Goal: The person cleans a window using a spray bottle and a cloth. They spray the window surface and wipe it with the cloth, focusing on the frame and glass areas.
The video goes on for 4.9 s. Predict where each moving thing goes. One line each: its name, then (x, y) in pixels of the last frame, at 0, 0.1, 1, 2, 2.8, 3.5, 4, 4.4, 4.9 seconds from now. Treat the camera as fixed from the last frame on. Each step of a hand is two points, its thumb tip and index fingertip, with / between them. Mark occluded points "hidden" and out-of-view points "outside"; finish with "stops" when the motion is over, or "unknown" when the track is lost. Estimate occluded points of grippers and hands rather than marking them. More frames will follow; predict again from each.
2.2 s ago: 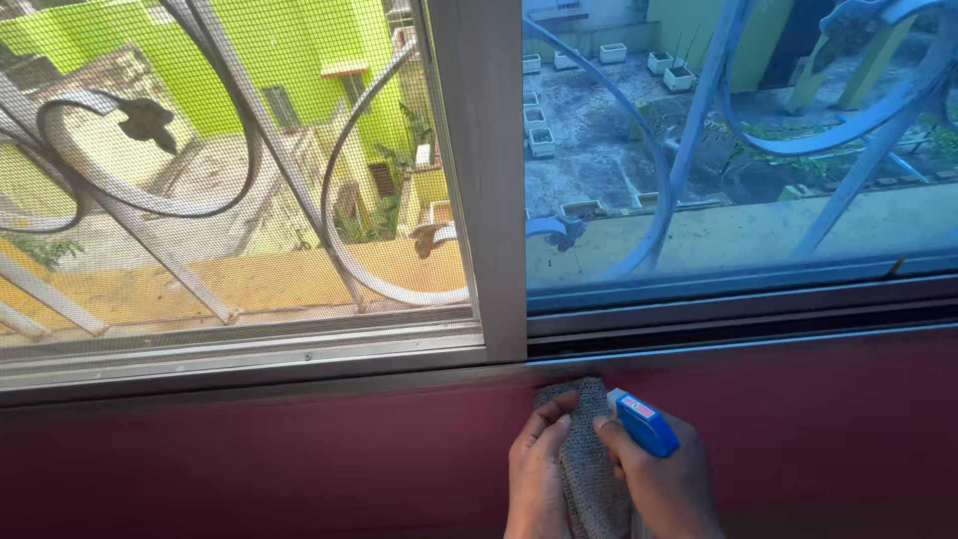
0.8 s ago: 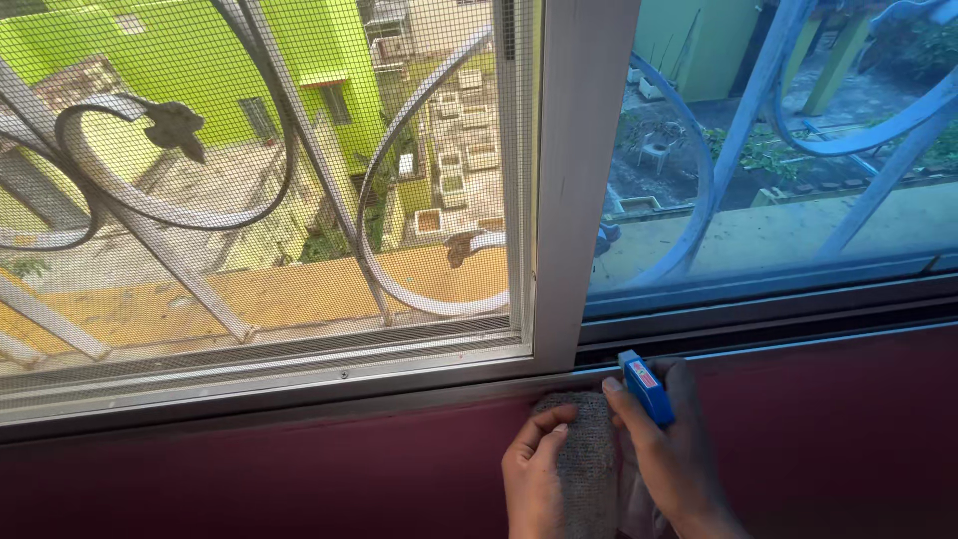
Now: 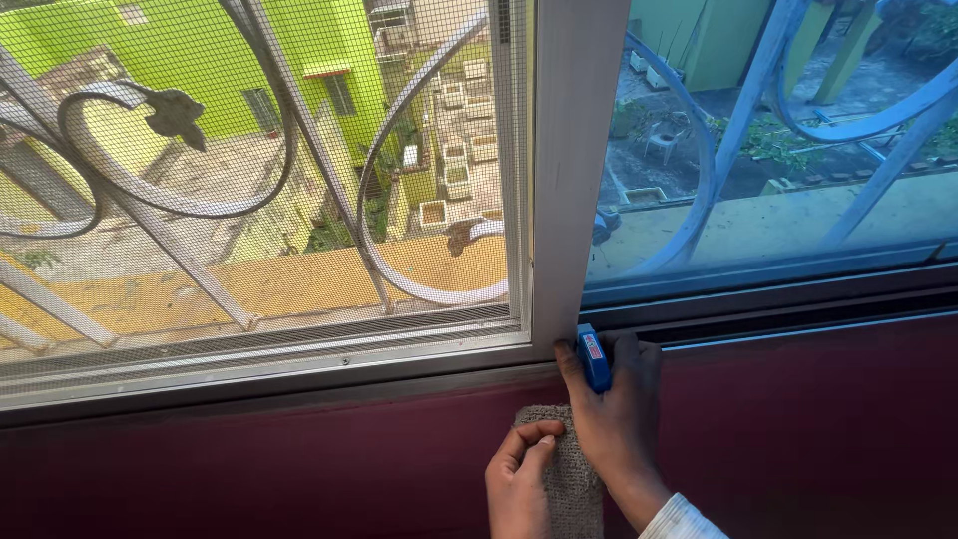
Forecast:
clear spray bottle with blue trigger head: (596, 371) (595, 374) (586, 404) stops
grey woven cloth: (566, 473) (569, 474) (632, 499) (792, 408) (858, 366) (770, 385) (745, 394) (679, 383) (681, 359)
left hand: (548, 438)/(558, 427) (551, 439)/(564, 426) (613, 468)/(631, 449) (765, 392)/(763, 380) (870, 355)/(846, 326) (703, 327)/(693, 306) (649, 324)/(653, 330) (628, 345)/(628, 343) (647, 362)/(618, 341)
right hand: (559, 348)/(595, 346) (558, 351)/(596, 347) (641, 417)/(659, 409) (811, 393)/(787, 345) (801, 386)/(826, 307) (792, 348)/(793, 358) (774, 383)/(784, 387) (707, 379)/(694, 381) (672, 352)/(669, 367)

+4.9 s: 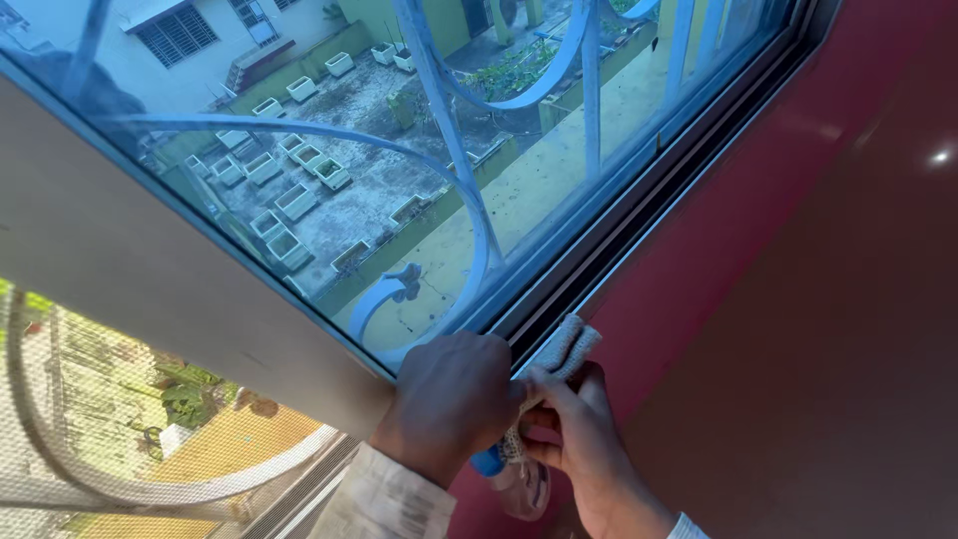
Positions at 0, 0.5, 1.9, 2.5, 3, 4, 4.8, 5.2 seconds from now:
grey woven cloth: (551, 364) (546, 360) (555, 346) (554, 353) (552, 344) (554, 342) (570, 324) (571, 321)
left hand: (525, 393)/(489, 389) (504, 376)/(493, 366) (504, 367)/(517, 346) (506, 358)/(516, 338) (516, 366)/(514, 346) (524, 357)/(518, 334) (520, 352)/(523, 337) (524, 345)/(516, 337)
right hand: (540, 364)/(548, 370) (506, 430)/(539, 386) (521, 360)/(579, 340) (564, 344)/(587, 332) (535, 365)/(560, 349) (516, 380)/(557, 355) (545, 324)/(588, 316) (559, 320)/(590, 311)

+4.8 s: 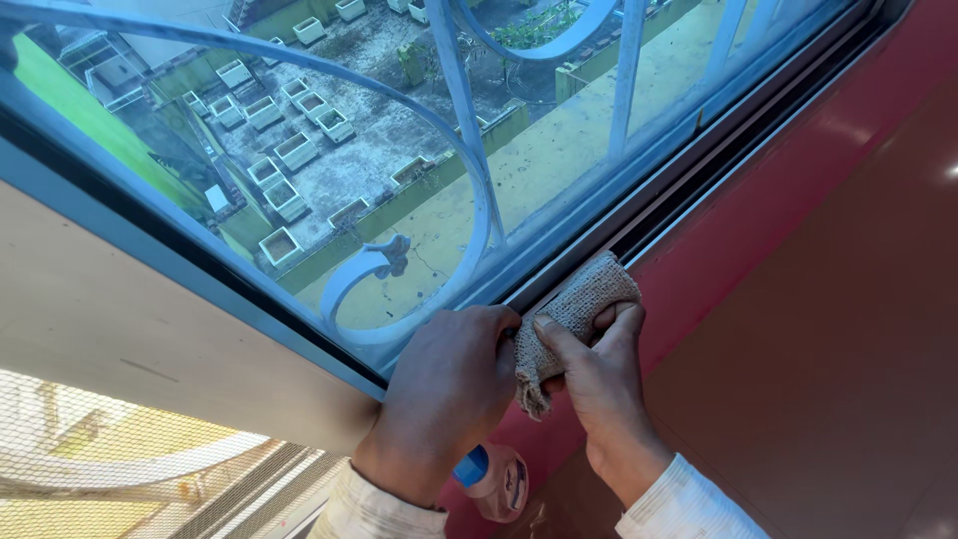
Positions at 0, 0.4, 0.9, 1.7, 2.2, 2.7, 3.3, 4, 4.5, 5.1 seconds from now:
grey woven cloth: (570, 319) (572, 316) (588, 342) (564, 327) (595, 298) (582, 308) (569, 313) (580, 310) (581, 299) (579, 297)
left hand: (511, 348)/(517, 330) (517, 340)/(508, 329) (502, 346)/(516, 338) (513, 349)/(510, 344) (515, 361)/(515, 358) (507, 353)/(516, 350) (524, 349)/(513, 341) (529, 372)/(514, 366) (524, 350)/(506, 352) (522, 341)/(516, 338)
right hand: (543, 317)/(592, 312) (559, 314)/(594, 307) (581, 338)/(602, 319) (540, 334)/(571, 315) (580, 290)/(611, 269) (567, 316)/(601, 307) (549, 318)/(602, 306) (571, 294)/(629, 275) (568, 304)/(579, 301) (572, 276)/(622, 276)

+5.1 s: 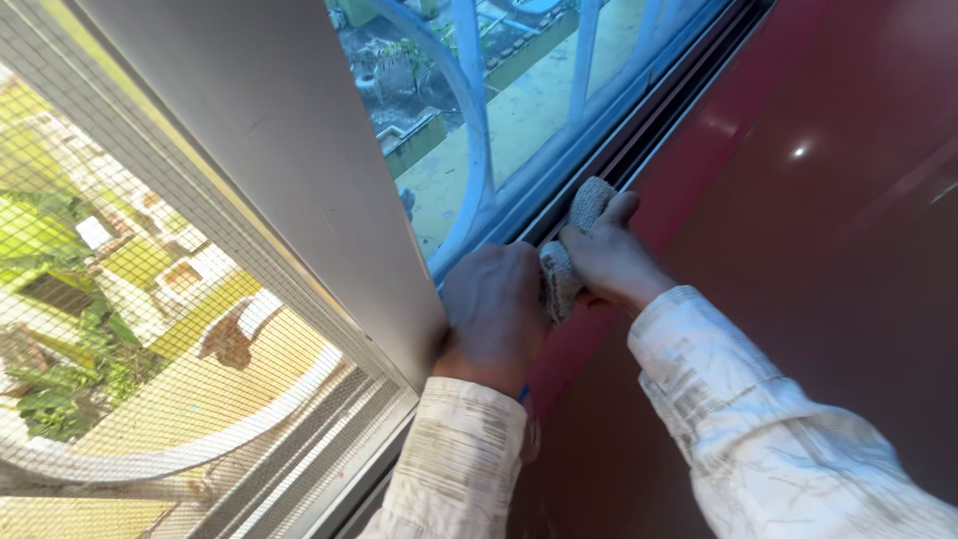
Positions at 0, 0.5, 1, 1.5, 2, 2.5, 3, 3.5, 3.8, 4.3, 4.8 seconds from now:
grey woven cloth: (572, 243) (568, 258) (570, 247) (577, 247) (594, 242) (571, 248) (582, 235) (592, 222) (593, 221) (589, 223) (599, 219)
left hand: (537, 279)/(532, 276) (533, 298)/(528, 287) (547, 284)/(535, 278) (537, 296)/(542, 293) (530, 295)/(541, 292) (535, 295)/(546, 282) (531, 296)/(541, 290) (552, 275)/(555, 267) (556, 267)/(553, 258) (549, 270)/(550, 260) (563, 260)/(559, 251)
right hand: (566, 221)/(607, 219) (550, 246)/(600, 231) (558, 218)/(628, 213) (565, 213)/(598, 214) (600, 216)/(611, 219) (558, 236)/(596, 242) (573, 213)/(587, 203) (579, 204)/(613, 188) (582, 205)/(619, 191) (569, 217)/(650, 196) (573, 207)/(656, 199)

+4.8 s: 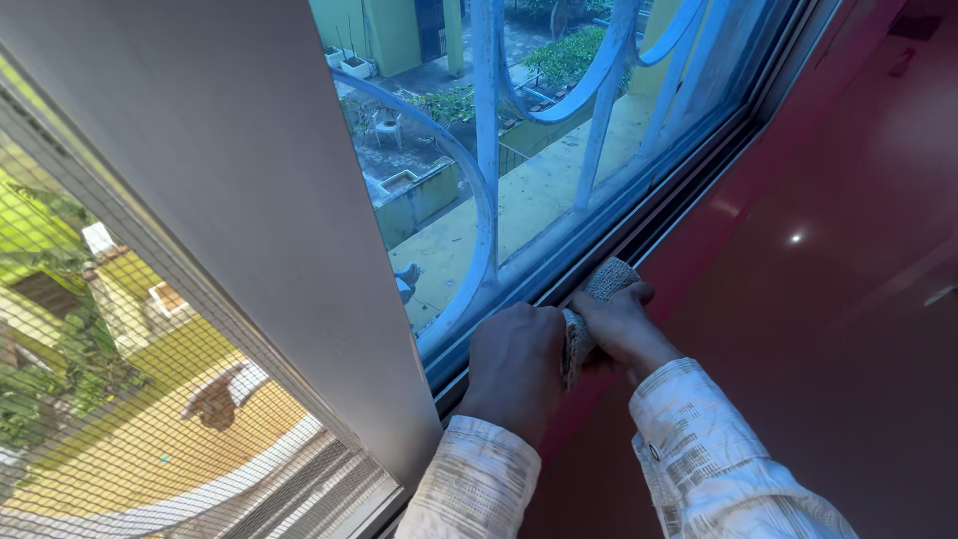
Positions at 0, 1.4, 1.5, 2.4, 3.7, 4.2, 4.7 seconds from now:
grey woven cloth: (596, 305) (586, 309) (586, 309) (599, 302) (596, 310) (621, 297) (637, 322)
left hand: (556, 349)/(554, 340) (571, 345)/(556, 328) (578, 362)/(543, 335) (574, 322)/(553, 325) (558, 328)/(543, 324) (638, 332)/(614, 320) (636, 361)/(632, 329)
right hand: (572, 292)/(653, 292) (573, 298)/(616, 292) (572, 293)/(616, 290) (582, 295)/(616, 290) (572, 310)/(614, 299) (595, 301)/(619, 300) (622, 312)/(612, 319)

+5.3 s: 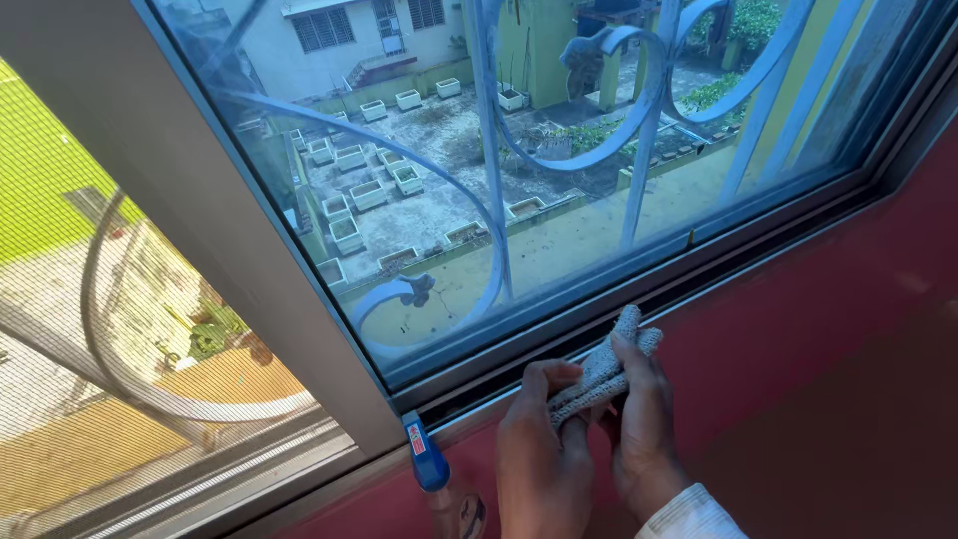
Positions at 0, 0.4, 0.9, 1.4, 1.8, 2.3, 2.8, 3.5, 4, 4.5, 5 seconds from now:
grey woven cloth: (602, 373) (571, 384) (576, 381) (565, 383) (592, 375) (581, 391) (603, 407) (588, 362) (642, 341) (589, 366) (592, 361)
left hand: (586, 408)/(573, 374) (585, 400)/(562, 354) (541, 366)/(561, 354) (533, 359)/(541, 353) (576, 382)/(560, 350) (555, 390)/(552, 364) (583, 385)/(568, 383) (565, 362)/(580, 358) (547, 349)/(540, 339) (530, 352)/(553, 358) (547, 356)/(554, 351)
right hand: (625, 337)/(614, 350) (601, 340)/(581, 350) (591, 349)/(596, 338) (579, 352)/(583, 333) (609, 338)/(615, 319) (599, 386)/(600, 342) (619, 397)/(627, 406) (603, 360)/(596, 337) (633, 335)/(664, 321) (557, 372)/(604, 344) (575, 364)/(596, 330)

